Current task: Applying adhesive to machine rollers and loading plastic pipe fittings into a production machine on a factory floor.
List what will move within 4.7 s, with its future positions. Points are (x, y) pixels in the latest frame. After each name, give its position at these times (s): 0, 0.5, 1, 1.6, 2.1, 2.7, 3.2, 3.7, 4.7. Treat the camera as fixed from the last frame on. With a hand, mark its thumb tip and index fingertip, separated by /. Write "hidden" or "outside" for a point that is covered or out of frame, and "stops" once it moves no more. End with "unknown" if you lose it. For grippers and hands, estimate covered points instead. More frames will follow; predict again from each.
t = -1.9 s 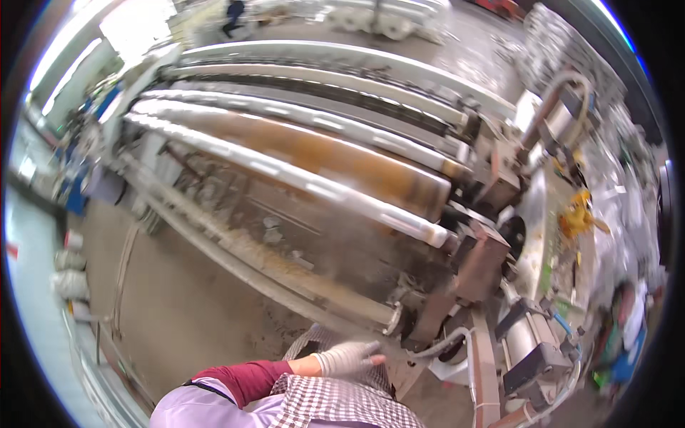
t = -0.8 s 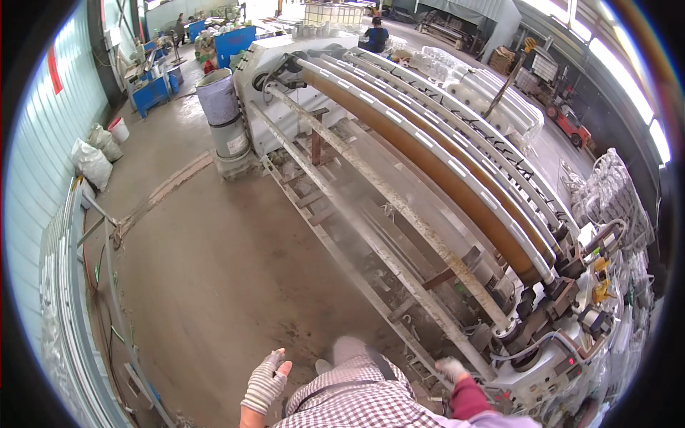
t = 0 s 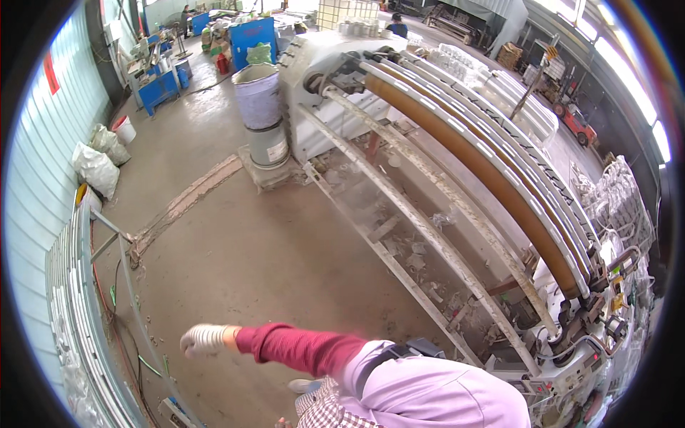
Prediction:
translucent woven sack with red and green print: hidden hidden hidden hidden outside hidden outside outside (103, 425)
left hand: (277, 422)/(270, 415) outside outside unknown
right hand: (192, 357)/(188, 353) (328, 317)/(329, 316) (141, 324)/(142, 324) unknown

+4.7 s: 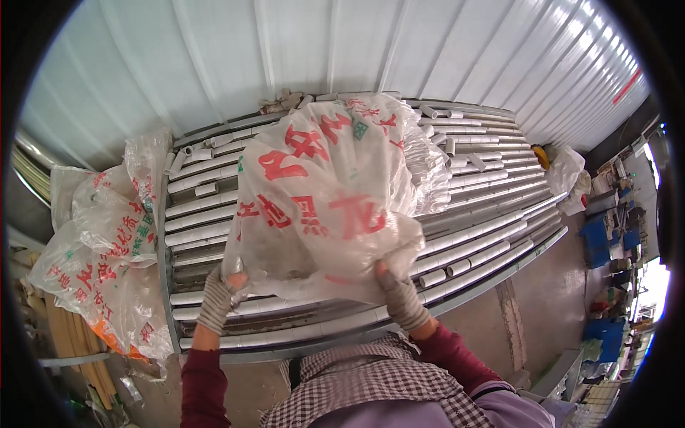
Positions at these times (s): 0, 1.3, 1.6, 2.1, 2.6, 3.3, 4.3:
translucent woven sack with red and green print: (332, 198) (419, 230) (399, 193) (380, 217) (387, 245) (417, 257) (336, 142)
left hand: (242, 277)/(240, 265) (273, 413)/(267, 347) (262, 210)/(293, 187) (262, 203)/(247, 210) (225, 252)/(219, 231) (309, 334)/(288, 312) (285, 171)/(252, 137)

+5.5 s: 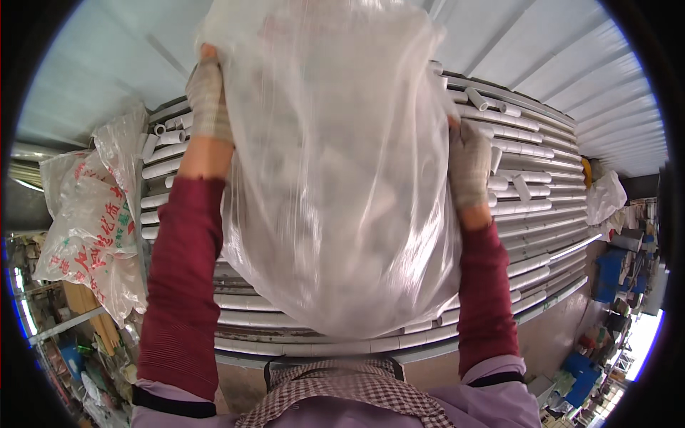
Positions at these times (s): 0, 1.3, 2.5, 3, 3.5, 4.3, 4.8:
translucent woven sack with red and green print: (337, 171) (250, 133) (274, 285) (241, 206) (314, 6) (53, 233) (78, 224)
short gray tube: hidden hidden hidden hidden hidden (135, 267) (155, 256)
short gray tube: hidden hidden hidden hidden hidden (198, 255) (218, 247)
left hand: (206, 44)/(221, 51) (42, 296)/(37, 226) (148, 299)/(144, 275) (81, 321)/(65, 304) unknown
right hand: (452, 123)/(451, 128) (513, 80)/(492, 83) (525, 299)/(497, 229) unknown

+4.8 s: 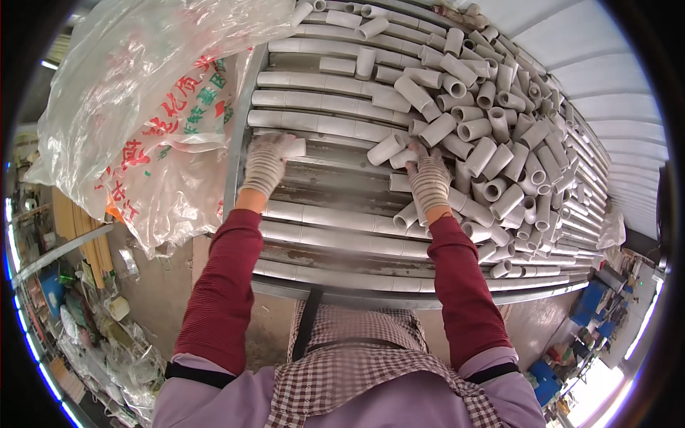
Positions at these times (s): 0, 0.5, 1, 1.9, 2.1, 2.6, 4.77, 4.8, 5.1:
short gray tube: (287, 149) (263, 155) stops
short gray tube: (405, 157) (355, 164) (345, 173) (345, 173) (335, 172) (330, 175) stops
short gray tube: (385, 149) (385, 149) (385, 149) (375, 160) (356, 149) stops
short gray tube: (402, 183) (402, 183) (402, 183) (402, 183) (402, 183) (332, 197) (321, 193) stops
short gray tube: hidden hidden hidden hidden hidden hidden (466, 232) (466, 236) (422, 249)
short gray tube: hidden hidden hidden hidden hidden hidden (461, 266) (461, 266) (425, 279)
short gray tube: hidden hidden hidden hidden hidden hidden (486, 255) (486, 255) (472, 262)
left hand: (285, 155)/(289, 137) (347, 159)/(358, 138) (276, 178)/(287, 157) (286, 193)/(289, 166) (328, 184)/(335, 163) (342, 220)/(350, 207) (461, 226)/(440, 199) (461, 231)/(443, 204) (416, 273)/(415, 251)
right hand: (411, 167)/(417, 147) (417, 184)/(436, 161) (400, 206)/(405, 184) (384, 183)/(389, 163) (395, 191)/(403, 166) (387, 203)/(381, 189) (487, 212)/(513, 191) (487, 215)/(514, 194) (434, 264)/(438, 249)

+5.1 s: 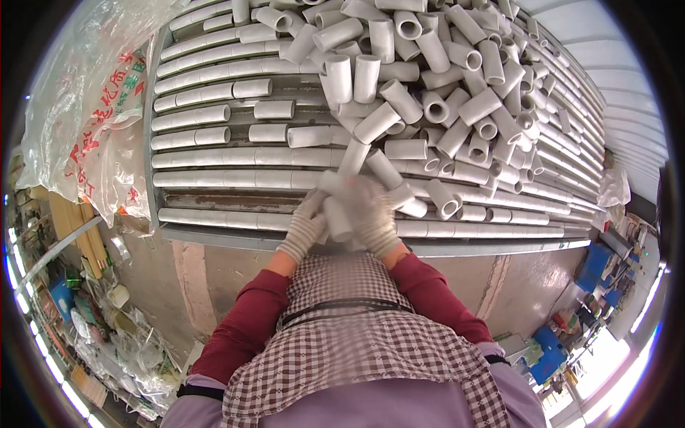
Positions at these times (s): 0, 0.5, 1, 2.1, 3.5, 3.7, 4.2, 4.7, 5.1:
short gray tube: (334, 184) (276, 181) (249, 204) (221, 200) hidden hidden hidden hidden hidden
short gray tube: (337, 218) (311, 246) (305, 237) (303, 239) hidden hidden hidden hidden hidden
short gray tube: (398, 197) (351, 200) (348, 197) (358, 201) hidden hidden hidden hidden hidden
left hand: (328, 212)/(327, 187) (282, 220)/(282, 198) (230, 219)/(234, 211) (300, 252)/(308, 231) (331, 222)/(335, 204) (374, 233)/(379, 216) (374, 221)/(382, 196) (342, 211)/(340, 188) (434, 225)/(432, 207)
right hand: (347, 200)/(348, 181) (329, 246)/(328, 231) (354, 216)/(358, 205) (374, 211)/(369, 194) (401, 199)/(401, 177) (396, 200)/(394, 180) (455, 230)/(449, 216) (475, 216)/(475, 203) (475, 215)/(467, 203)

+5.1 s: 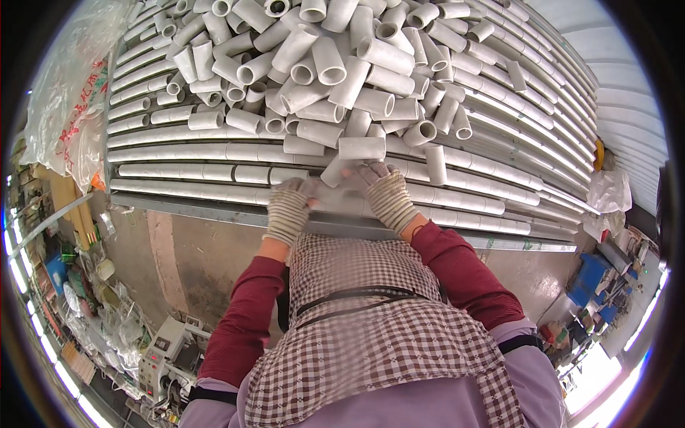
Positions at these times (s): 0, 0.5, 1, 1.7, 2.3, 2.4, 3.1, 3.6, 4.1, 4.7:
short gray tube: (436, 165) (436, 165) (436, 165) (474, 125) (527, 133) (527, 133) (529, 132) hidden hidden hidden
short gray tube: (362, 148) (362, 148) (441, 180) (460, 130) (497, 135) (497, 135) (497, 135) (497, 135) (497, 135) (506, 133)
short gray tube: (516, 76) (516, 76) (516, 76) (516, 76) (516, 76) (516, 76) (516, 76) (518, 75) (547, 137) (554, 134)
short gray tube: (420, 133) (420, 133) (420, 133) (420, 133) (420, 133) (420, 133) (420, 133) (486, 112) stops
left hand: (318, 199)/(315, 178) (323, 187)/(319, 168) (394, 190)/(382, 163) (446, 151)/(449, 129) (426, 128)/(426, 103) (414, 131)/(412, 114) (458, 90)/(458, 76) (472, 119)/(477, 106) (435, 154)/(445, 135) (444, 153)/(448, 126)
right hand: (366, 190)/(353, 174) (483, 224)/(492, 205) (502, 211)/(505, 197) (478, 145)/(473, 124) (440, 100)/(445, 86) (438, 99)/(439, 89) (522, 136)/(529, 123) (506, 91)/(514, 76) (545, 151)/(546, 134) (480, 142)/(478, 127)

